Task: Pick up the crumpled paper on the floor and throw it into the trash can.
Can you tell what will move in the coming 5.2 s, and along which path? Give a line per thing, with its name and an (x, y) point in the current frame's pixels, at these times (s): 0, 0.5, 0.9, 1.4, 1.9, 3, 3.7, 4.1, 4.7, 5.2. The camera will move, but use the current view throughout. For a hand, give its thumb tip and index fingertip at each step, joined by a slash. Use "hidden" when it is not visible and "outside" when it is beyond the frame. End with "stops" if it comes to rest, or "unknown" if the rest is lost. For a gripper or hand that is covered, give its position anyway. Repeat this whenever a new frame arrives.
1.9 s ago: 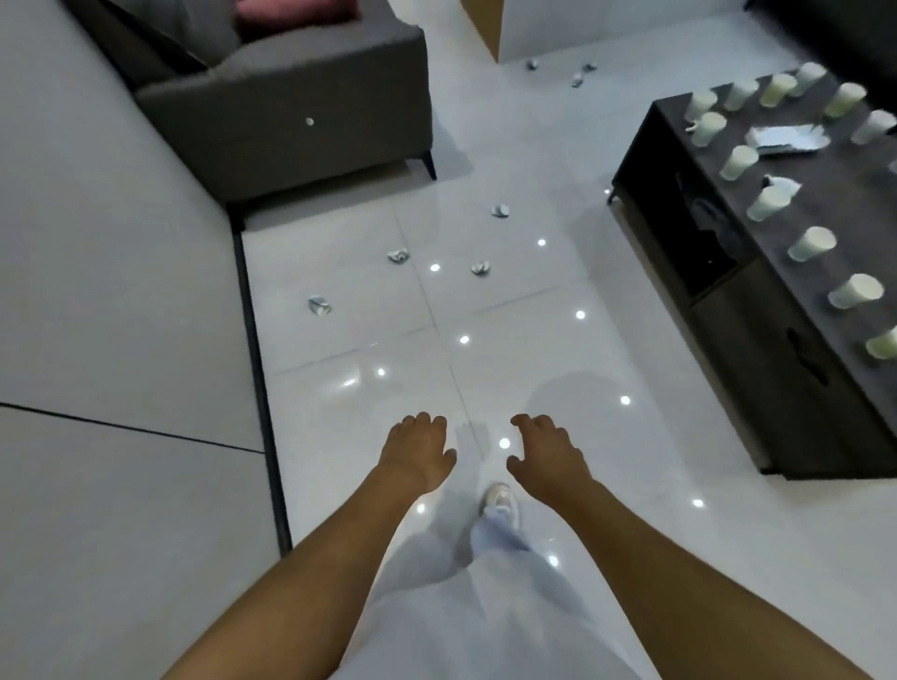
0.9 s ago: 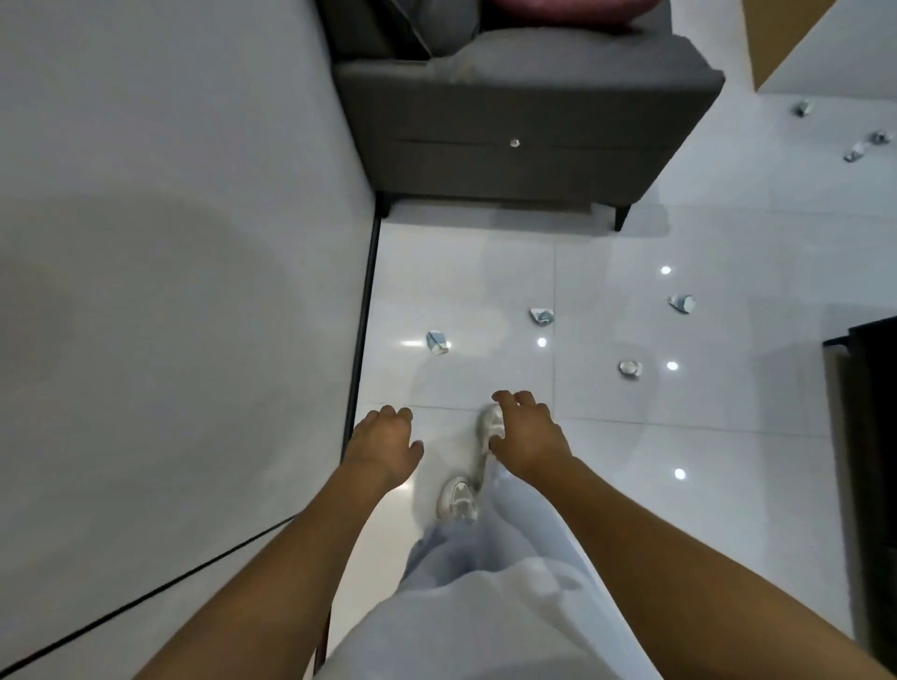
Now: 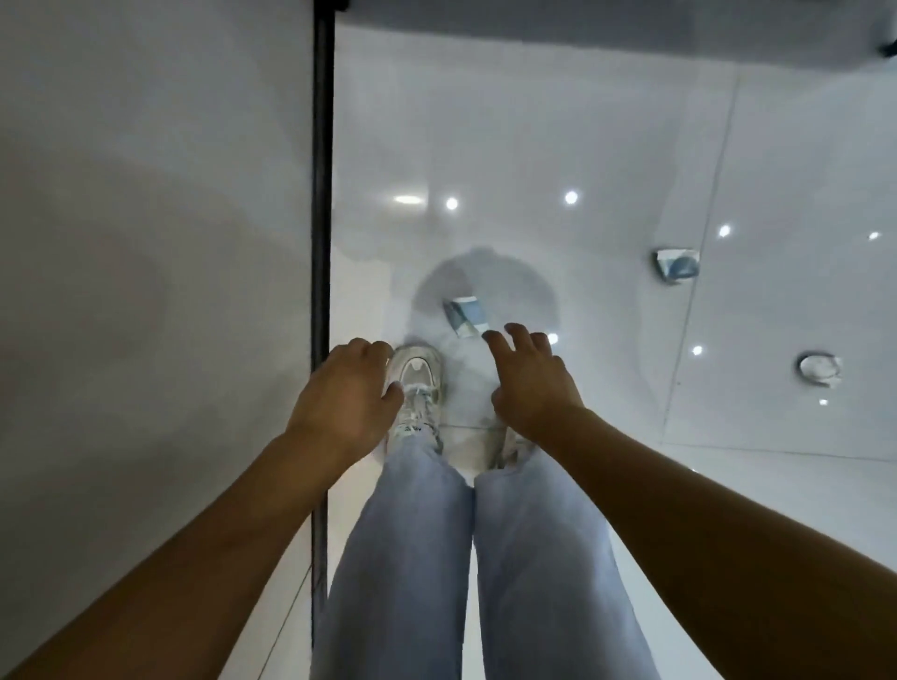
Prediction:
crumpled blue and white paper cup: (465, 315) (453, 315) (470, 326) (552, 313) (746, 273) (687, 203) outside hidden hidden hidden
crumpled blue and white paper cup: (677, 265) (677, 265) (677, 265) (677, 265) (677, 265) (680, 248) outside hidden hidden outside
left hand: (396, 375)/(386, 350) (407, 332)/(404, 310) (464, 329)/(460, 291) (582, 334)/(602, 293) (738, 243)/(768, 240) (687, 196)/(703, 191) outside unknown
right hand: (506, 387)/(490, 330) (464, 345)/(446, 298) (476, 367)/(484, 287) (533, 398)/(599, 237) (805, 343)/(890, 237) (651, 263)/(680, 234) outside unknown

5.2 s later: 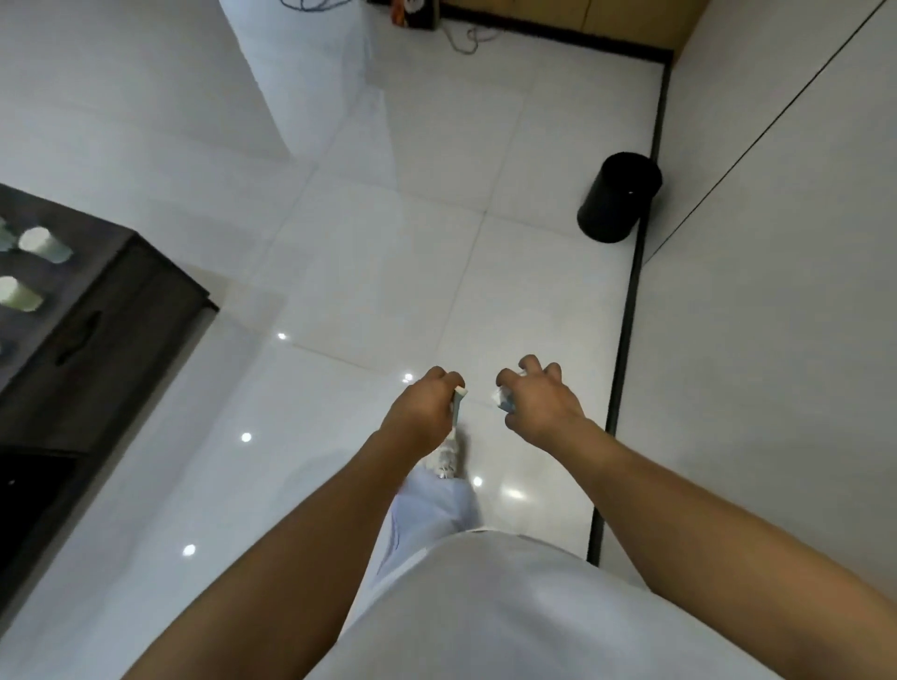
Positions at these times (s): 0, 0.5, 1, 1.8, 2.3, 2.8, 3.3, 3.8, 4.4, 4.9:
crumpled blue and white paper cup: (457, 402) (526, 207) (625, 99) (668, 65) (649, 119) hidden hidden hidden hidden hidden
crumpled blue and white paper cup: (506, 398) (565, 227) (654, 117) (686, 74) hidden hidden hidden hidden hidden hidden
left hand: (448, 392)/(457, 390) (518, 197)/(532, 197) (621, 90)/(630, 92) (659, 65)/(668, 65) (643, 117)/(648, 118) (649, 104)/(650, 104) (610, 24)/(594, 34) (506, 133)/(494, 150) (387, 327)/(381, 350) (225, 480)/(234, 502)
right hand: (518, 409)/(504, 387) (574, 231)/(567, 215) (660, 117)/(655, 108) (687, 75)/(689, 69) (659, 127)/(661, 119) (669, 114)/(672, 109) (629, 36)/(617, 33) (518, 114)/(494, 117) (377, 277)/(352, 287) (190, 417)/(162, 438)

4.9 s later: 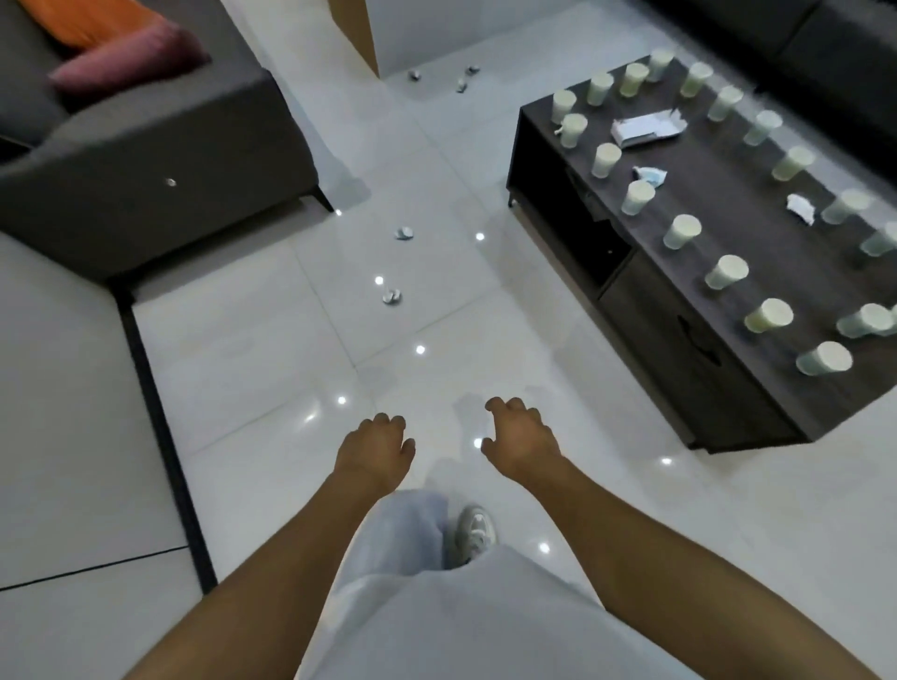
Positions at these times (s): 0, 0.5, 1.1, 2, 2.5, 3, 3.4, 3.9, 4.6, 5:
crumpled white and blue paper cup: (392, 297) (392, 297) (392, 297) (392, 297) (388, 299) (361, 237) (339, 186) (349, 167) (367, 173) (379, 211)
left hand: (410, 434)/(399, 424) (355, 273)/(348, 275) (351, 175)/(345, 183) (347, 253)/(343, 258) (361, 282)/(360, 284) (356, 227)/(354, 229) (343, 182)/(344, 182) (354, 172)/(354, 167) (368, 175)/(368, 172) (382, 213)/(382, 209)
right hand: (487, 435)/(490, 403) (413, 274)/(418, 256) (408, 170)/(408, 164) (388, 263)/(385, 259) (395, 300)/(386, 297) (365, 241)/(359, 233) (345, 193)/(342, 187) (349, 175)/(349, 162) (397, 193)/(396, 187) (401, 240)/(399, 229)

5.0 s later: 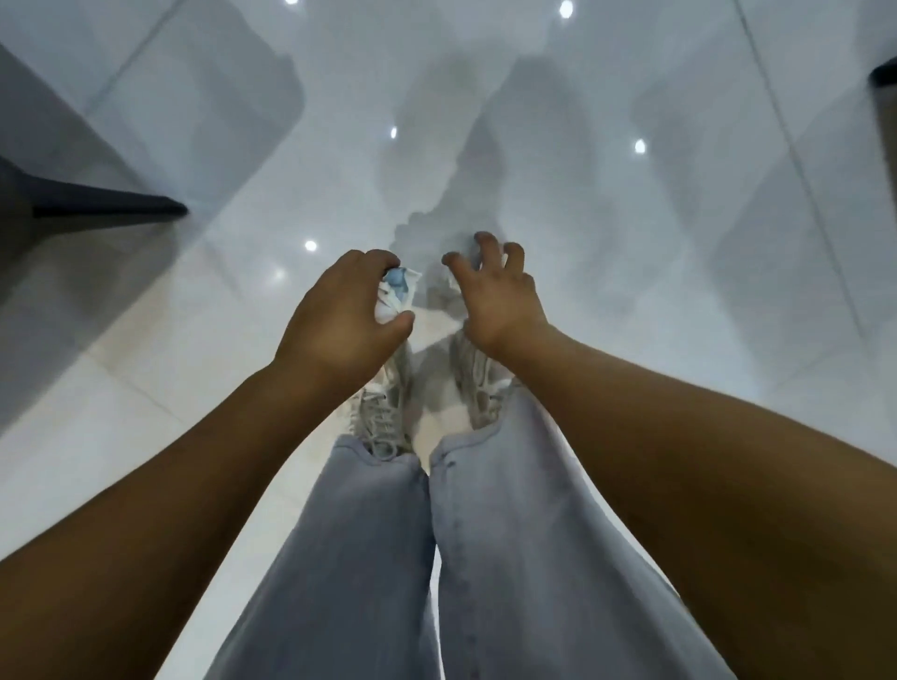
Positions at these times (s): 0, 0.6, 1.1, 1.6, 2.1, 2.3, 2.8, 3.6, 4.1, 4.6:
crumpled white and blue paper cup: (397, 292) (432, 359) hidden hidden hidden hidden outside outside outside outside
crushed blue paper cup with white base: (465, 280) (591, 280) hidden hidden hidden outside outside outside outside outside
left hand: (413, 307)/(399, 260) (464, 420)/(441, 285) unknown
right hand: (478, 317)/(454, 254) (659, 344)/(617, 208) unknown

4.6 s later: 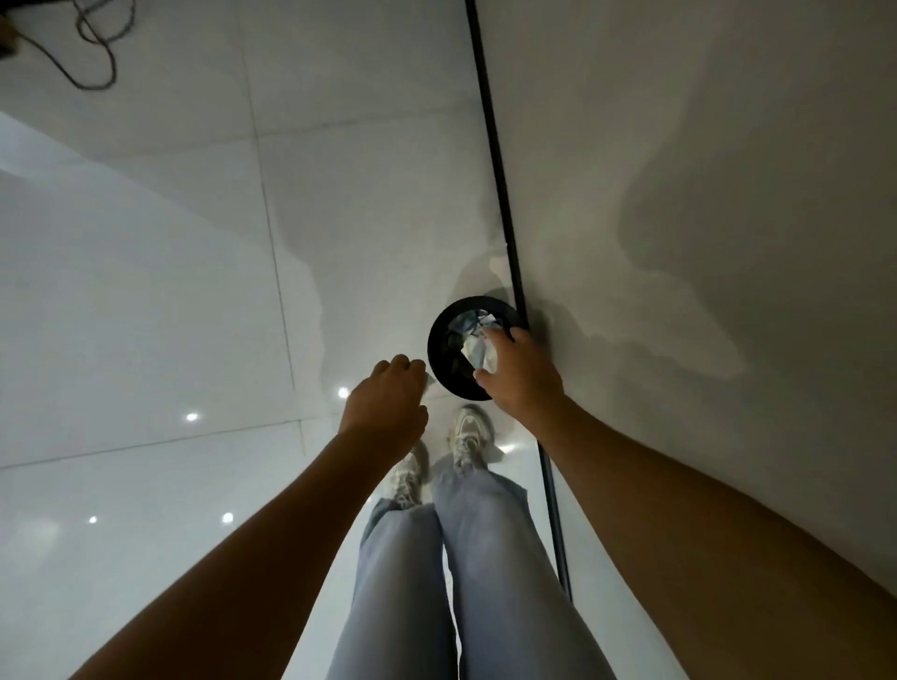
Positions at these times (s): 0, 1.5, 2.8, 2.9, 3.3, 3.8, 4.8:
left hand: (421, 394)/(421, 365) outside outside outside outside outside outside
right hand: (477, 368)/(486, 329) outside outside outside outside outside outside

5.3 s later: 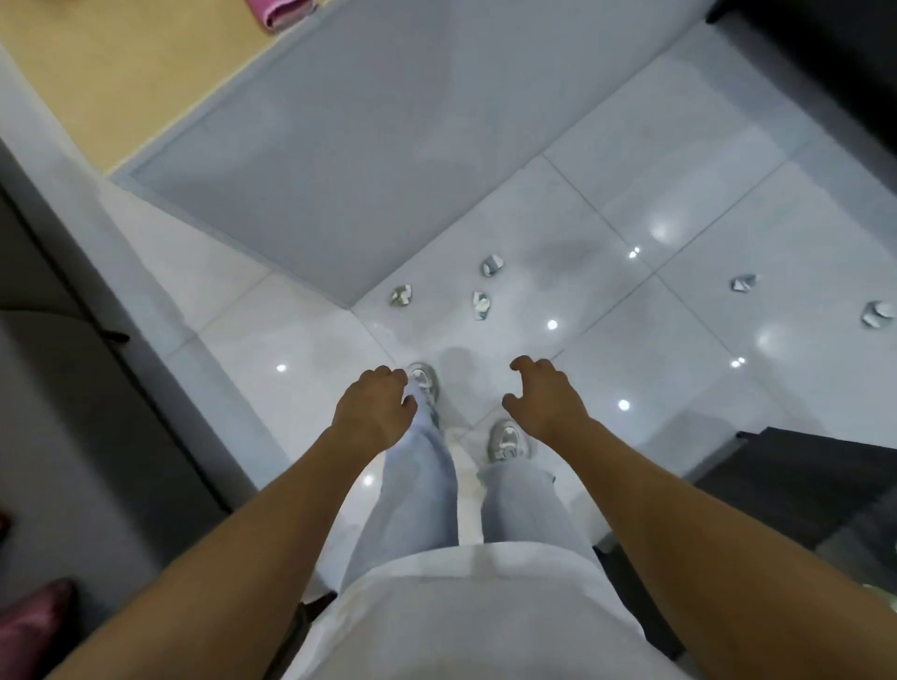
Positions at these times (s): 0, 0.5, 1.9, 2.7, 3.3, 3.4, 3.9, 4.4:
crumpled green and white paper cup: (401, 296) (401, 296) (421, 301) (434, 304) (432, 313) (432, 311) (451, 297) (531, 355)
crumpled mostly white paper cup: (481, 304) (481, 304) (481, 304) (477, 306) (478, 307) (477, 306) (497, 294) (598, 396)
left hand: (408, 389)/(400, 380) (370, 328)/(366, 321) (420, 305)/(418, 285) (436, 313)/(429, 300) (432, 318)/(428, 307) (430, 317)/(427, 306) (450, 304)/(448, 289) (526, 367)/(526, 342)
right hand: (509, 395)/(514, 362) (441, 325)/(445, 307) (421, 310)/(420, 285) (476, 316)/(473, 291) (477, 319)/(474, 301) (475, 319)/(474, 299) (490, 306)/(494, 284) (589, 412)/(605, 368)

